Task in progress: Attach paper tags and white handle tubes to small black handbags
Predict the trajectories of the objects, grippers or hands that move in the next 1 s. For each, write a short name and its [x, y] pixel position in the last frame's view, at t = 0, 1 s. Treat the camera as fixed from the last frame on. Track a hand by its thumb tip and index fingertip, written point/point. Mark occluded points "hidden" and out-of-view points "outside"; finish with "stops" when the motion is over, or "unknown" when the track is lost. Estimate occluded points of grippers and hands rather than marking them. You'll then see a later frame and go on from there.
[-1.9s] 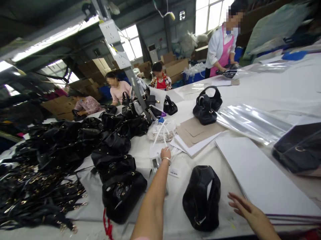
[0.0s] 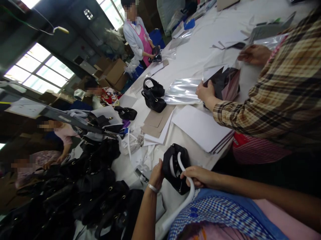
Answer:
small black handbag: [177, 169] [154, 149]
white handle tube: [192, 189] [164, 136]
left hand: [163, 158]/[171, 162] [140, 145]/[145, 143]
right hand: [183, 173]/[182, 179] [168, 147]/[164, 146]

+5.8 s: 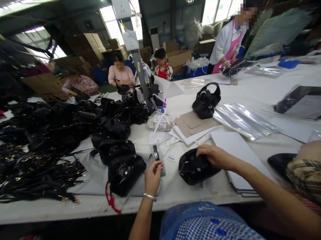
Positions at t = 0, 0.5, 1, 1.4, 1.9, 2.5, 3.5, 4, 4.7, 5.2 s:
small black handbag: [197, 167] [186, 166] [189, 162] stops
right hand: [210, 157]/[200, 159] [201, 155]/[190, 148] [212, 171]/[206, 164] [208, 181]/[201, 175] [188, 162]/[182, 154] [190, 190]/[184, 180] [195, 178]/[193, 176] [191, 176]/[188, 175] [188, 178]/[189, 183] [188, 180]/[187, 182]

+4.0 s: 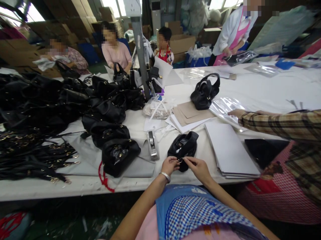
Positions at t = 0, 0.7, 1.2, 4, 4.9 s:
left hand: [179, 160]/[177, 160] [182, 166]/[179, 161] [178, 163]/[180, 162] [184, 164]/[183, 162] [180, 166]/[179, 161]
right hand: [186, 160]/[183, 159] [183, 162]/[182, 167] [182, 164]/[180, 166] [185, 165]/[184, 168] [183, 163]/[182, 161]

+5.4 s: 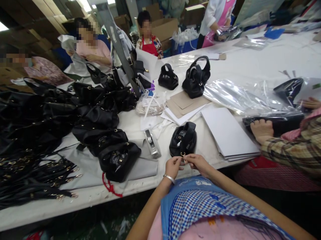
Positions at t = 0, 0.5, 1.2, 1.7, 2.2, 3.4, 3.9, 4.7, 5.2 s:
paper tag with string: [182, 163] [182, 163] [192, 161] [192, 158] [189, 158] [186, 158] [187, 157] [204, 145] [194, 135]
left hand: [182, 158]/[184, 158] [183, 163]/[182, 162] [187, 155]/[185, 153] [189, 158]/[188, 158] [188, 159]/[188, 159] [187, 159]/[188, 159] [187, 160]/[188, 160] [181, 146]/[181, 143] [183, 141]/[185, 143]
right hand: [185, 157]/[183, 161] [187, 164]/[185, 160] [194, 161]/[194, 158] [196, 156]/[195, 157] [193, 158]/[191, 157] [189, 158]/[188, 157] [192, 158]/[191, 154] [206, 144]/[207, 141] [194, 136]/[191, 132]

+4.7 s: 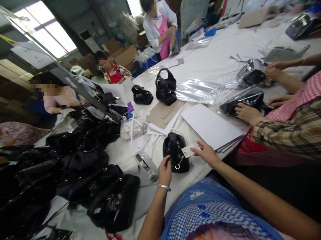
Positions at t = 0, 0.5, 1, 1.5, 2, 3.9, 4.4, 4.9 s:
small black handbag: [176, 153] [178, 153] [177, 154] [179, 154] [181, 154] [172, 160] [175, 156] [174, 157]
paper tag with string: [191, 150] [179, 144] [177, 145] hidden hidden [169, 153] [169, 153] hidden
left hand: [171, 161]/[170, 156] [172, 154]/[175, 155] [171, 155]/[173, 157] [175, 151]/[176, 150] [178, 150]/[180, 147] [170, 160]/[161, 157] [170, 161]/[164, 159] [170, 162]/[166, 159]
right hand: [191, 149]/[192, 144] [179, 145]/[176, 142] [180, 141]/[175, 142] [182, 153]/[178, 147] [185, 151]/[182, 144] [177, 157]/[178, 147] unknown

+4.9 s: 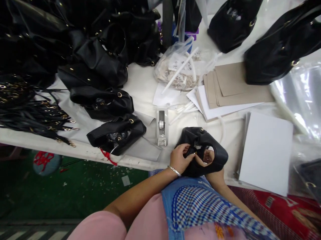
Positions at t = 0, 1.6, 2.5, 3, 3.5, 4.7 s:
small black handbag: [202, 152] [211, 147] [209, 147] [206, 146] [203, 145] [221, 172]
white handle tube: [221, 121] [221, 121] [221, 121] [221, 121] [221, 121] [195, 106]
left hand: [194, 154]/[192, 146] [197, 139]/[193, 127] [203, 141]/[214, 138] [201, 142]/[206, 139] [201, 137]/[200, 126] [183, 103]/[185, 98]
right hand: [197, 156]/[200, 153] [212, 146]/[215, 135] [213, 151]/[220, 142] [212, 150]/[216, 140] [207, 149]/[214, 140] [245, 177]/[239, 161]

